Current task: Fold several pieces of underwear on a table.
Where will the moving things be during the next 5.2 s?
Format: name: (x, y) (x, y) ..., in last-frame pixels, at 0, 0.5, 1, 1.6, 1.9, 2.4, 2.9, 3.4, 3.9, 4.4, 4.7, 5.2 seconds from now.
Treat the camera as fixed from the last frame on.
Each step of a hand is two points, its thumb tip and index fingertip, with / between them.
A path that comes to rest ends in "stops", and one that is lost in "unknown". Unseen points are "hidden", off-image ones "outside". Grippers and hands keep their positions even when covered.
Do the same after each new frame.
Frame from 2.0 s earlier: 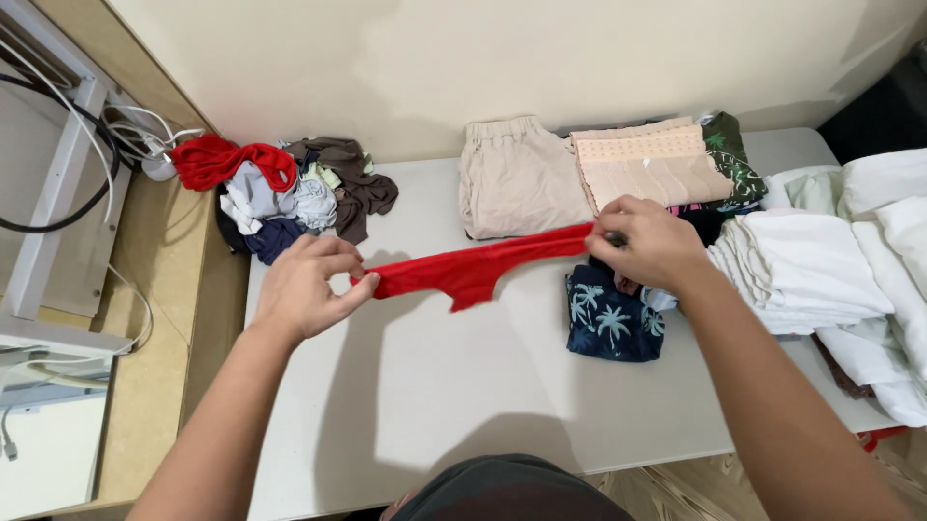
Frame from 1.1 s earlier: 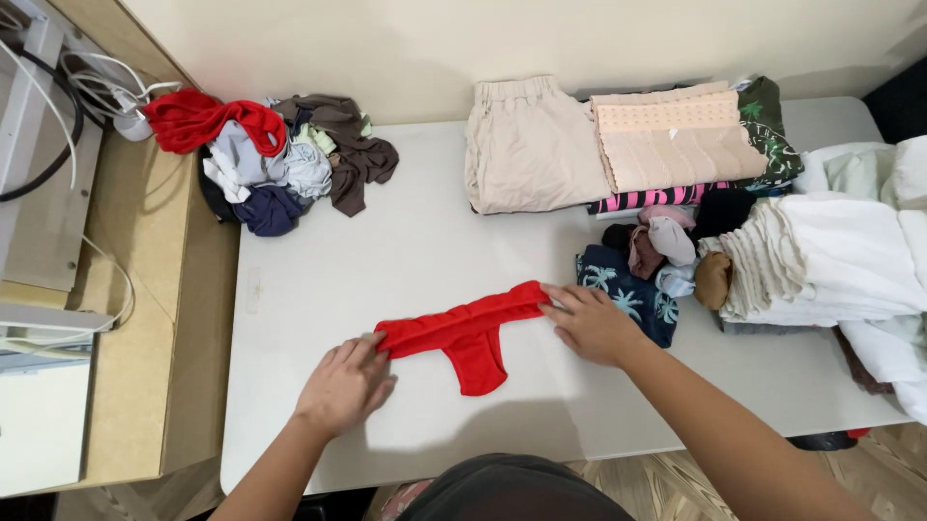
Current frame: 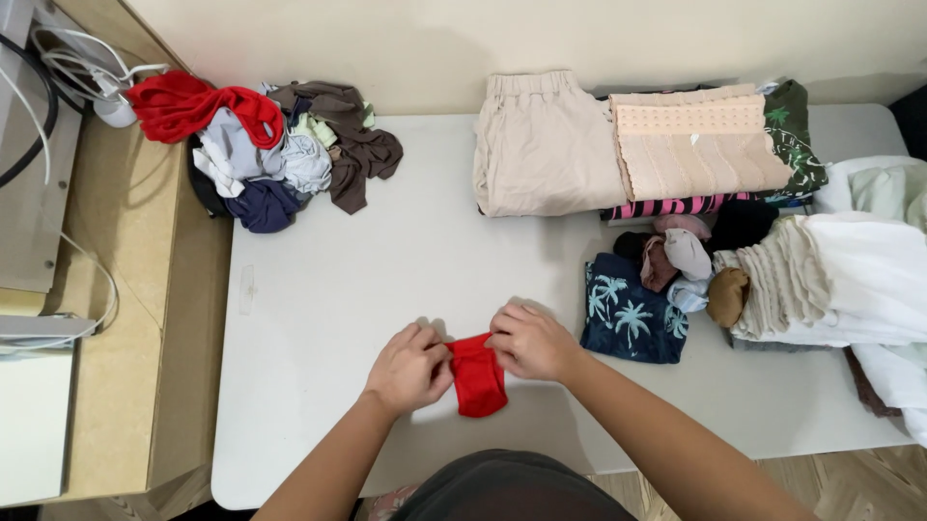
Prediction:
red thong underwear: (475, 368) (474, 358) (474, 360) (470, 355) (469, 346) (474, 353) (497, 332) (462, 337) (476, 334) (475, 310) (476, 305) (496, 305)
left hand: (444, 366)/(445, 358) (446, 347)/(451, 330) (458, 357)/(452, 337) (466, 358)/(462, 340) (461, 366)/(461, 345) (465, 370)/(467, 349) (482, 346)/(476, 332) (484, 353)/(474, 310) (496, 357)/(471, 302) (438, 299)/(467, 278) (484, 301)/(464, 274) (498, 311)/(487, 278)
right hand: (501, 353)/(493, 347) (494, 345)/(488, 334) (489, 352)/(488, 336) (488, 361)/(491, 355) (490, 349)/(484, 345) (482, 360)/(475, 340) (529, 347)/(530, 332) (474, 339)/(469, 329) (489, 354)/(484, 342) (474, 330)/(482, 305) (502, 310)/(485, 309) (516, 344)/(541, 267)

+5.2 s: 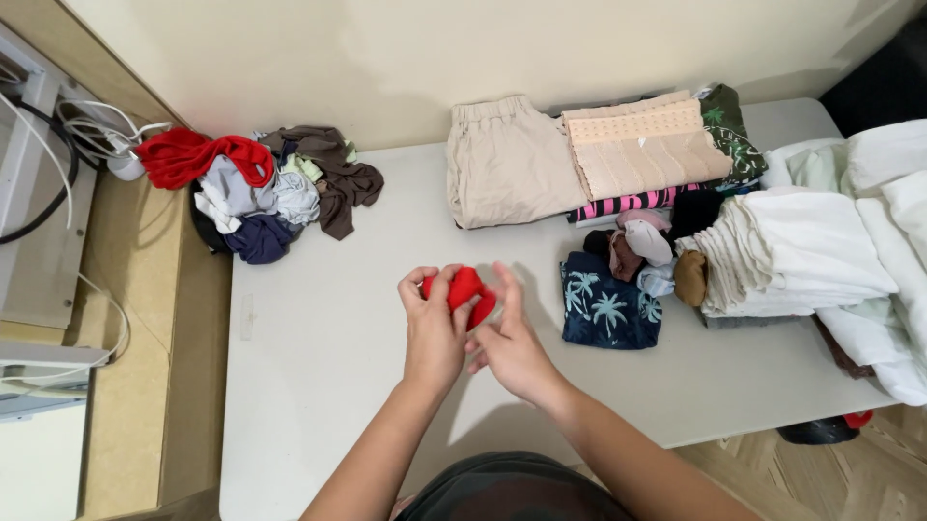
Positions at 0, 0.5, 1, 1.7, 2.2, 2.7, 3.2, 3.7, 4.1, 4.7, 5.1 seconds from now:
red thong underwear: (463, 292) (503, 281) (497, 276) (487, 275) (506, 256) (490, 268) (499, 284) (562, 273) (630, 226) (659, 208) (659, 208)
left hand: (465, 297)/(453, 269) (521, 297)/(498, 269) (460, 269)/(482, 286) (495, 284)/(482, 292) (493, 272)/(504, 274) (458, 251)/(482, 240) (496, 275)/(513, 284) (554, 243)/(557, 273) (643, 211)/(629, 213) (605, 209)/(592, 195) (447, 225)/(437, 213)
right hand: (486, 325)/(502, 255) (521, 276)/(508, 261) (519, 234)/(496, 265) (497, 262)/(477, 266) (530, 232)/(516, 242) (514, 245)/(491, 244) (527, 258)/(500, 250) (610, 244)/(594, 254) (678, 214)/(677, 206) (612, 224)/(614, 208) (477, 237)/(484, 217)

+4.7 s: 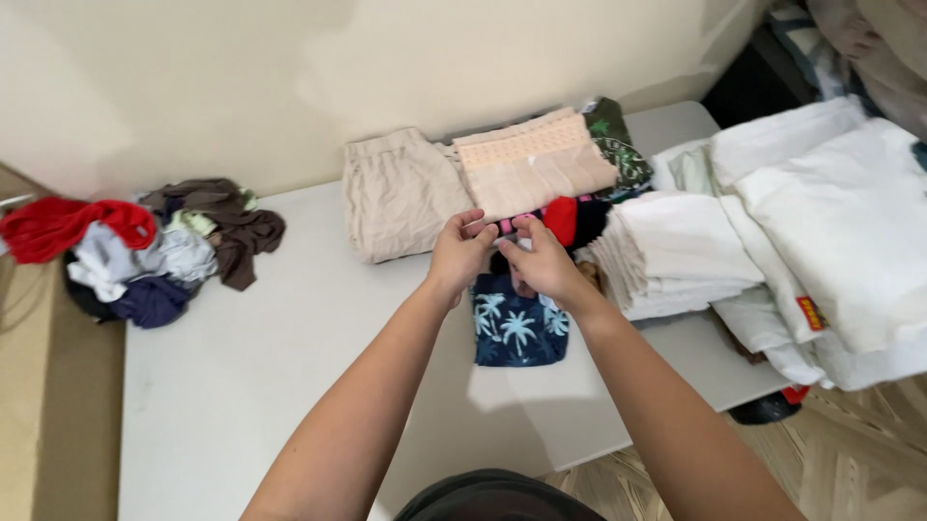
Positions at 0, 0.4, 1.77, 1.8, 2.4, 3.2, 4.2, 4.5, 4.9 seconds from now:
dark brown underwear: (246, 236) (246, 236) (273, 323) (278, 326) (333, 303) (286, 363) (306, 300) (304, 354) (335, 356)
left hand: (493, 227)/(483, 213) (340, 261)/(333, 248) (256, 319)/(253, 294) (260, 316)/(260, 298) (235, 292)/(258, 297) (113, 268)/(141, 297) (126, 352)/(114, 340) (138, 408)/(140, 402) (221, 377)/(211, 368)
right hand: (500, 241)/(507, 223) (369, 269)/(381, 247) (299, 272)/(291, 266) (314, 261)/(302, 254) (422, 226)/(418, 220) (411, 310)/(452, 327) (454, 263)/(472, 246) (493, 291)/(501, 272) (435, 284)/(438, 276)

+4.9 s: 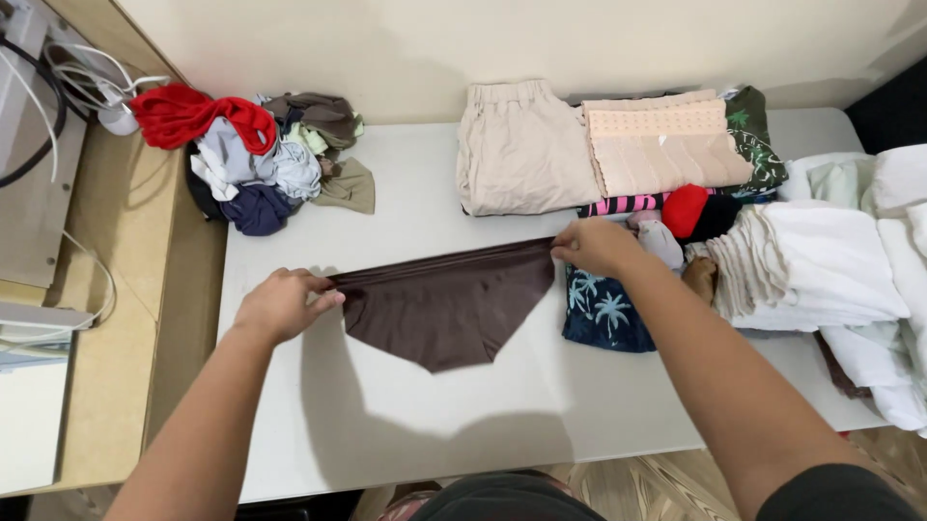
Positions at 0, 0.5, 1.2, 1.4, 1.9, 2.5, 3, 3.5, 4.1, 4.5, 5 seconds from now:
dark brown underwear: (446, 304) (449, 297) (454, 315) (453, 317) (455, 323) (455, 333) (451, 340) (459, 339) (449, 336) (447, 336) (438, 340)
left hand: (342, 299)/(327, 289) (372, 323)/(368, 312) (408, 305)/(414, 296) (423, 301)/(417, 299) (423, 315)/(428, 307) (430, 323)/(434, 312) (436, 330)/(427, 320) (436, 347)/(432, 342) (433, 341)/(429, 329) (430, 355)/(434, 339) (424, 350)/(411, 332)
right hand: (556, 254)/(556, 247) (549, 272)/(537, 261) (496, 284)/(491, 279) (482, 290)/(492, 290) (488, 301)/(482, 296) (481, 318)/(477, 308) (474, 331)/(485, 327) (474, 339)/(480, 333) (470, 334)/(466, 322) (466, 345)/(466, 340) (466, 344)/(450, 341)

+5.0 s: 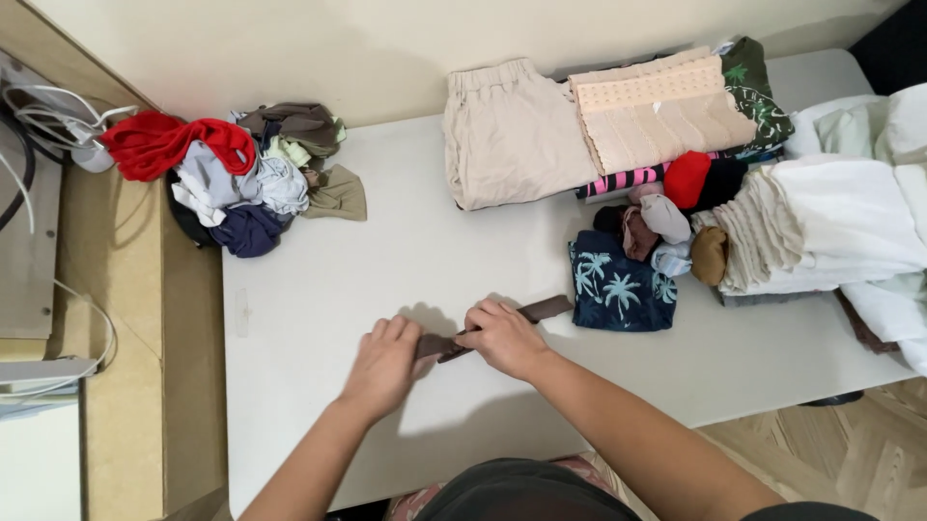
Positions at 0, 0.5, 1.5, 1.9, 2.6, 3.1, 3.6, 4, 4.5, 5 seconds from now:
dark brown underwear: (446, 346) (477, 334) (477, 335) (464, 335) (454, 311) (480, 291) (486, 286) (500, 303) (505, 292) (528, 273)
left hand: (433, 359)/(418, 342) (473, 344)/(467, 323) (473, 347)/(472, 294) (460, 348)/(452, 305) (472, 316)/(461, 302) (494, 308)/(482, 285) (488, 291)/(443, 263) (488, 293)/(480, 289) (457, 279)/(494, 274) (534, 284)/(514, 293)
right hand: (475, 345)/(458, 345) (511, 342)/(519, 322) (487, 318)/(481, 309) (464, 342)/(467, 355) (483, 313)/(477, 311) (492, 289)/(477, 272) (504, 260)/(501, 278) (514, 260)/(498, 294) (492, 284)/(486, 287) (534, 254)/(516, 263)

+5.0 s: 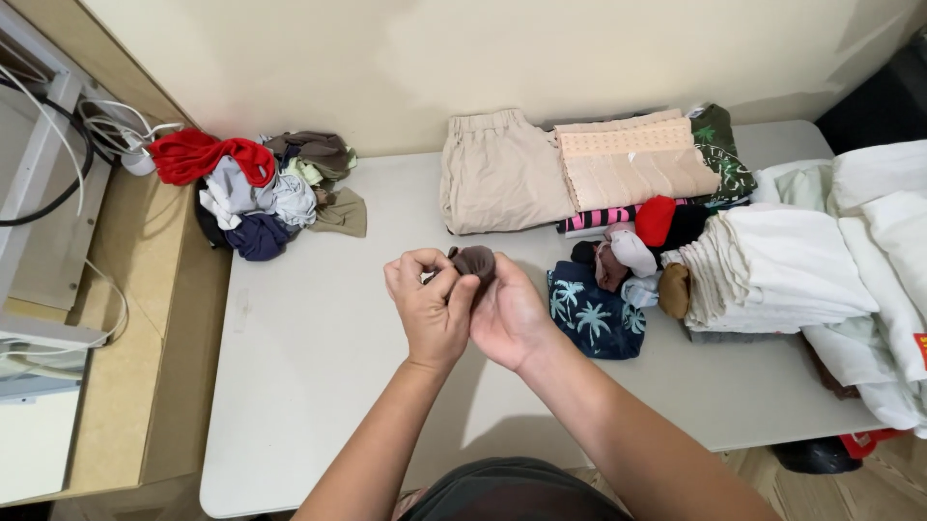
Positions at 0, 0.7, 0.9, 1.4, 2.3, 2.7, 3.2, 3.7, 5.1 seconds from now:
dark brown underwear: (474, 266) (530, 266) (527, 270) (544, 265) (583, 253) (593, 254) (623, 245) (653, 230) (585, 218)
left hand: (474, 272)/(461, 283) (503, 274)/(518, 265) (487, 261)/(514, 249) (514, 256)/(528, 262) (546, 254)/(554, 261) (545, 239)/(562, 239) (588, 209)/(602, 220) (619, 223)/(599, 218) (285, 235)/(278, 216)
right hand: (483, 254)/(466, 259) (546, 225)/(536, 237) (551, 225)/(524, 239) (542, 262)/(525, 243) (592, 220)/(571, 239) (608, 219)/(586, 226) (637, 236)/(618, 243) (640, 236)/(673, 210) (317, 279)/(322, 253)

